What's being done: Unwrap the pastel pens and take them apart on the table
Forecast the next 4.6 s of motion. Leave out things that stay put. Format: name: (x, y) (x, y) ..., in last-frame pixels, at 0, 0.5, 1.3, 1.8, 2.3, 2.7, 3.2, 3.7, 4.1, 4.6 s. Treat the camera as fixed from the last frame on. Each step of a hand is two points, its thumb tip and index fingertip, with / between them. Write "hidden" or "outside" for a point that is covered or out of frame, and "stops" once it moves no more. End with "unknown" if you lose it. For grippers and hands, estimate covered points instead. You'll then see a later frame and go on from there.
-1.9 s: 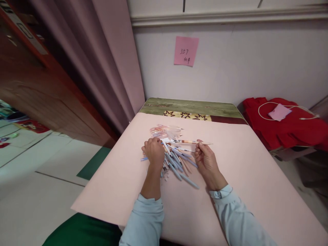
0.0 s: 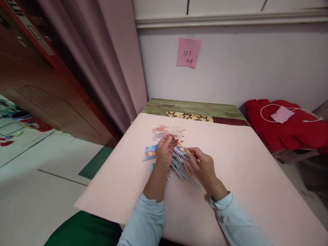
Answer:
peach pen with orange pattern: (187, 150) (187, 149) (189, 150) (207, 140) (239, 146) (234, 147) (237, 152) stops
small brown pen topper: (173, 137) (175, 137) (180, 139) (201, 126) (235, 134) (230, 136) stops
left hand: (172, 136)/(171, 136) (174, 137)/(173, 136) (179, 139)/(175, 137) (167, 133)/(172, 135) (167, 132)/(172, 134) (166, 132)/(171, 134) (155, 133)/(156, 135) (161, 137)/(161, 136) (169, 143)/(164, 149) (173, 142)/(170, 147)
right hand: (187, 155)/(186, 152) (188, 154)/(187, 152) (190, 150)/(190, 150) (211, 145)/(210, 144) (242, 150)/(242, 151) (237, 151)/(237, 152) (219, 142)/(218, 143) (199, 145)/(198, 147) stops

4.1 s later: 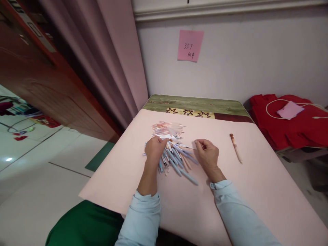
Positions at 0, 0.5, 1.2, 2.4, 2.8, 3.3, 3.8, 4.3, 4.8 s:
short cream and orange pen section: hidden hidden (185, 143) (185, 141) (184, 140) (160, 130) stops
left hand: (167, 139)/(163, 145) (172, 138)/(168, 143) (186, 140)/(183, 141) (188, 143)/(185, 141) (188, 143)/(185, 141) (159, 128)/(160, 131) stops
right hand: (198, 142)/(196, 143) (197, 142)/(195, 143) (187, 146)/(186, 146) (190, 145)/(192, 138) (189, 144)/(190, 142) (194, 142)/(193, 141) (171, 167)/(170, 165) (178, 161)/(176, 162) (176, 164)/(174, 165)

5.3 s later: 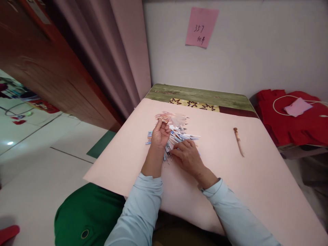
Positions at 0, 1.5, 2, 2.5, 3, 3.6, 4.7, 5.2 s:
short cream and orange pen section: (164, 120) (161, 120) (161, 120) (162, 121) (162, 121) (162, 121) (174, 124) (177, 125)
left hand: (161, 118)/(163, 122) (159, 118)/(160, 121) (159, 118)/(160, 122) (159, 118)/(161, 122) (159, 119)/(160, 122) (159, 120)/(160, 122) (175, 122)/(174, 124) (181, 124)/(178, 126)
right hand: (173, 154)/(171, 153) (185, 144)/(183, 143) (180, 149)/(179, 148) (180, 146)/(179, 147) (175, 142)/(177, 144) (174, 143)/(176, 146) (187, 133)/(188, 134) (188, 134)/(189, 135)

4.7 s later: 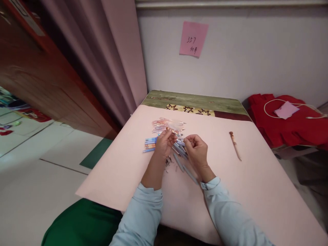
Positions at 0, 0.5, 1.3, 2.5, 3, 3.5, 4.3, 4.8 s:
short cream and orange pen section: (171, 131) (175, 132) (178, 134) (180, 135) (179, 134) (178, 135) (181, 136) (182, 136)
left hand: (172, 129)/(172, 131) (178, 131)/(176, 133) (178, 131)/(178, 134) (181, 133)/(181, 136) (175, 131)/(177, 132) (177, 131)/(181, 135) (181, 134)/(180, 137) (180, 133)/(179, 135)
right hand: (185, 139)/(186, 140) (185, 141)/(186, 142) (188, 140)/(185, 136) (186, 139)/(188, 135) (187, 141)/(184, 138) (183, 143)/(179, 138) (186, 140)/(185, 138) (185, 139)/(186, 139)

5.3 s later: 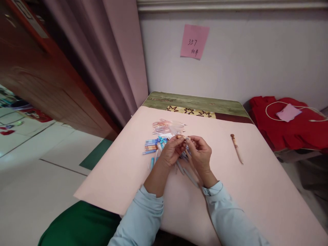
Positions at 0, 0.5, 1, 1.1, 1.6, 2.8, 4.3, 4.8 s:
short cream and orange pen section: (183, 138) (188, 140) (189, 140) stops
left hand: (184, 139)/(183, 139) (177, 132)/(185, 136) (179, 133)/(186, 137) (179, 133)/(186, 138) (188, 141)/(187, 140) (181, 134)/(186, 139) (187, 138)/(186, 139) (180, 134)/(188, 136)
right hand: (188, 141)/(189, 139) (193, 139)/(194, 139) (193, 138)/(194, 140) (194, 138)/(195, 140) (193, 138)/(195, 136) (195, 137)/(193, 137) (195, 137)/(196, 135) (191, 140)/(191, 139)

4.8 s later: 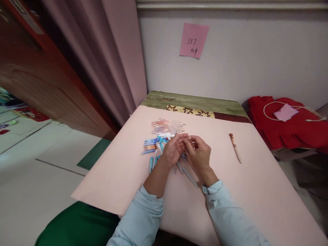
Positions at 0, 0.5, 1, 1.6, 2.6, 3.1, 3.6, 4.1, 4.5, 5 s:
short cream and orange pen section: (189, 137) (189, 138) (185, 135) (185, 135) (192, 138) (190, 137) (186, 139) (189, 140) (183, 140) (181, 136)
left hand: (179, 133)/(187, 135) (182, 135)/(188, 136) (186, 138)/(187, 137) (186, 139)/(187, 138) (190, 141)/(190, 138) (190, 140)/(187, 137) (185, 136)/(183, 139) (188, 141)/(187, 145) (184, 138)/(182, 141) (179, 133)/(177, 135)
right hand: (190, 140)/(190, 138) (189, 140)/(190, 139) (194, 139)/(196, 141) (191, 140)/(192, 145) (196, 136)/(196, 137) (194, 136)/(193, 134) (191, 139)/(191, 138) (187, 142)/(187, 140) (185, 145)/(183, 141) (186, 141)/(186, 138)

